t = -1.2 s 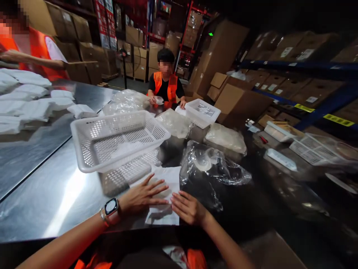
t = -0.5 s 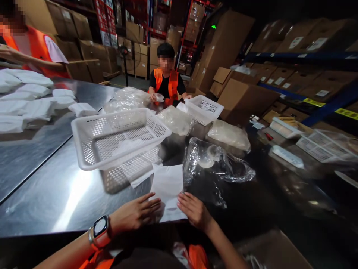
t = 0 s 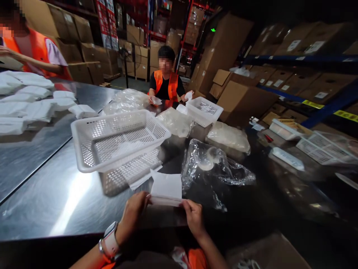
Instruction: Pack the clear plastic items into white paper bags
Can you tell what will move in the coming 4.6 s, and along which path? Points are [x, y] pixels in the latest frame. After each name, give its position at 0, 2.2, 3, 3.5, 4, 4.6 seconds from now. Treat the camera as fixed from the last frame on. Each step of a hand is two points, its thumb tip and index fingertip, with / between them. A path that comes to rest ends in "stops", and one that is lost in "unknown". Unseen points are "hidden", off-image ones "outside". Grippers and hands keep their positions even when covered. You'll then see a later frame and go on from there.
white paper bag: [166, 188] [44, 125] stops
crumpled clear plastic bag: [215, 170] [212, 168] [177, 190] hidden hidden hidden
clear round plastic item: [209, 158] [206, 159] hidden hidden [182, 173] [184, 172]
left hand: [147, 196]/[149, 202] [144, 178]/[148, 174] [159, 197]/[164, 193] unknown
right hand: [184, 199]/[178, 209] [214, 160]/[208, 155] unknown

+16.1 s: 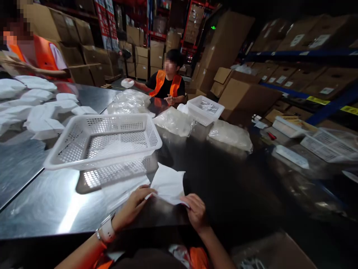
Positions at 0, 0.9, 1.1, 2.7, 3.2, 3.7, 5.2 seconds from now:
white paper bag: [168, 184] [167, 191] [167, 190] hidden hidden outside outside
large white perforated basket: [106, 140] [106, 140] [106, 140] [106, 140] [106, 140] [106, 140] [94, 107]
stack of flat white paper bags: [123, 185] [123, 185] [123, 185] [123, 185] [123, 185] [131, 179] [120, 164]
left hand: [151, 195]/[157, 197] [150, 186]/[151, 197] [150, 185]/[151, 196] unknown
right hand: [186, 200]/[177, 198] [182, 190]/[179, 190] [181, 189]/[182, 199] unknown

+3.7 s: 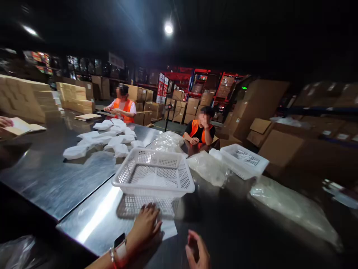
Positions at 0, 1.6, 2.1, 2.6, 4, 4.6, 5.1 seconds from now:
large white perforated basket: [155, 172] [164, 151] [149, 165] [137, 158] stops
stack of flat white paper bags: [158, 220] [151, 199] [145, 202] hidden [138, 191] stops
full bag of clear plastic items: [210, 168] [210, 168] [210, 168] [210, 168] [214, 193] [223, 215] [218, 204]
left hand: [158, 223]/[161, 211] [168, 188]/[166, 185] [165, 200]/[166, 200] unknown
right hand: [186, 232]/[187, 221] [194, 177]/[189, 177] [169, 182]/[166, 180] [158, 173]/[157, 173] [239, 220]/[227, 208] [229, 223]/[227, 214] [224, 208]/[219, 205]

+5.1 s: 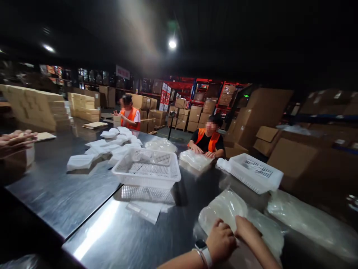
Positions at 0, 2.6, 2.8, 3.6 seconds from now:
full bag of clear plastic items: [241, 228] hidden [239, 235] [233, 235]

